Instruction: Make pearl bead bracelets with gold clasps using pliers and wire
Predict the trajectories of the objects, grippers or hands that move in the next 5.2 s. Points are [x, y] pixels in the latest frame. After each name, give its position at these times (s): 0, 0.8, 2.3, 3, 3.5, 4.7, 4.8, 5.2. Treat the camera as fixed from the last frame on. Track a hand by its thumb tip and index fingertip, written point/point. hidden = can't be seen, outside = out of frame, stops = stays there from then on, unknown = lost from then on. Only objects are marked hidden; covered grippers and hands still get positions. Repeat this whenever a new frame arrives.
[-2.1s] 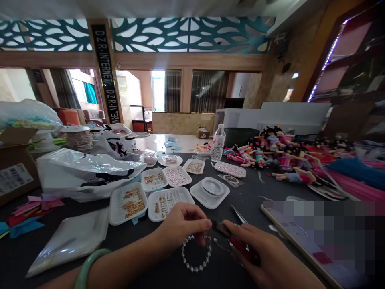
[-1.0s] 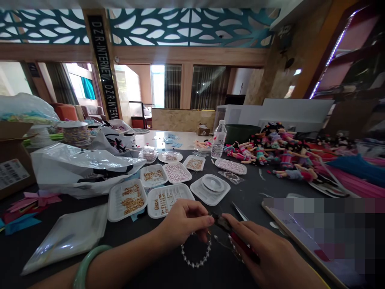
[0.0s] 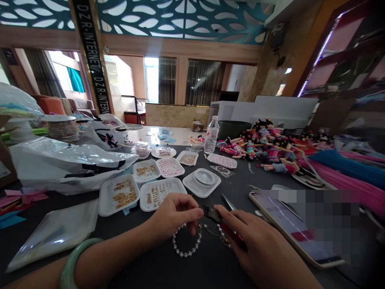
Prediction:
right hand: [234, 233]/[214, 207] [235, 231]/[215, 208] [231, 231]/[215, 210] [229, 233]/[212, 210] [226, 231]/[209, 212] [223, 232]/[209, 214] [225, 233]/[209, 214] [230, 233]/[210, 212]

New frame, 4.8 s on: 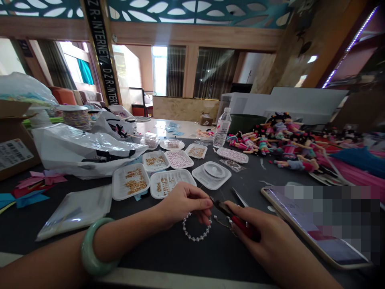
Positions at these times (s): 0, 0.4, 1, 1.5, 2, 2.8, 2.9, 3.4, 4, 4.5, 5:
left hand: [218, 204]/[213, 209] [220, 207]/[214, 212] [219, 207]/[213, 212] [216, 203]/[212, 208] [214, 202]/[211, 206] [211, 203]/[210, 208] stops

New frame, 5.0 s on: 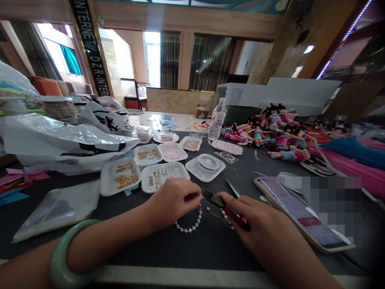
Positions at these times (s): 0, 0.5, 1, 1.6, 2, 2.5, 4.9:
red and black handled pliers: [227, 210] [226, 210] [270, 189] [336, 214] [330, 196] [324, 200] [306, 188]
left hand: [201, 196]/[198, 202] [201, 197]/[199, 202] [203, 197]/[200, 205] [206, 199]/[203, 206] [206, 199]/[204, 206] [207, 199]/[205, 207] [208, 204]/[204, 209]
right hand: [235, 216]/[218, 195] [236, 214]/[218, 193] [266, 195]/[260, 181] [346, 235]/[308, 205] [330, 205]/[305, 195] [329, 207]/[306, 196] [294, 194]/[291, 182]

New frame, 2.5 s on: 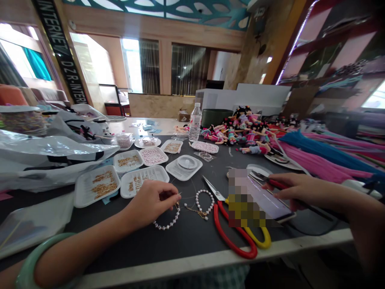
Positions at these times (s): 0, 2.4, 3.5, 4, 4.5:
red and black handled pliers: [274, 183] [263, 176] [262, 176] [279, 186] [266, 175]
right hand: [276, 188]/[263, 182] [256, 182]/[254, 172] [256, 181]/[252, 171] [274, 196]/[263, 186] [266, 182]/[255, 171]

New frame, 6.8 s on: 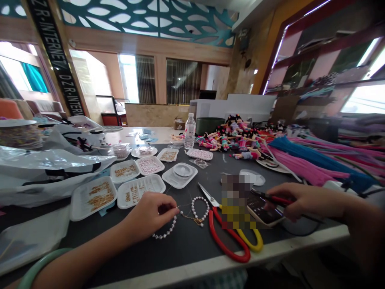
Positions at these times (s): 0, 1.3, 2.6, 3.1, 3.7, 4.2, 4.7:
red and black handled pliers: [276, 200] hidden [204, 232] [203, 231] [202, 229] [200, 228] [203, 230]

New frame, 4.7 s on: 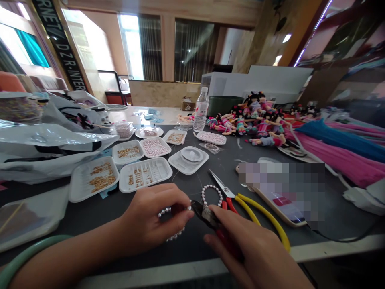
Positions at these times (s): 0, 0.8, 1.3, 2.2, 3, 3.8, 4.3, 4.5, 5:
pearl bead bracelet: [174, 223] [173, 226] [173, 226] [174, 223] [172, 222] [168, 222] [166, 216] stops
red and black handled pliers: [217, 227] [216, 228] [217, 228] [213, 217] [206, 209] [240, 195] [267, 188] [257, 191] [267, 182]
left hand: [187, 210]/[189, 214] [188, 211]/[189, 216] [189, 209]/[189, 214] [187, 202]/[188, 209] [182, 199]/[184, 205] [181, 195]/[180, 201] [176, 186]/[173, 195] stops
right hand: [213, 233]/[203, 215] [213, 231]/[205, 210] [213, 232]/[204, 216] [215, 226]/[205, 206] [213, 223]/[208, 196] [223, 207]/[225, 184] [253, 203]/[245, 177] [246, 202]/[238, 172] [259, 190]/[247, 172]

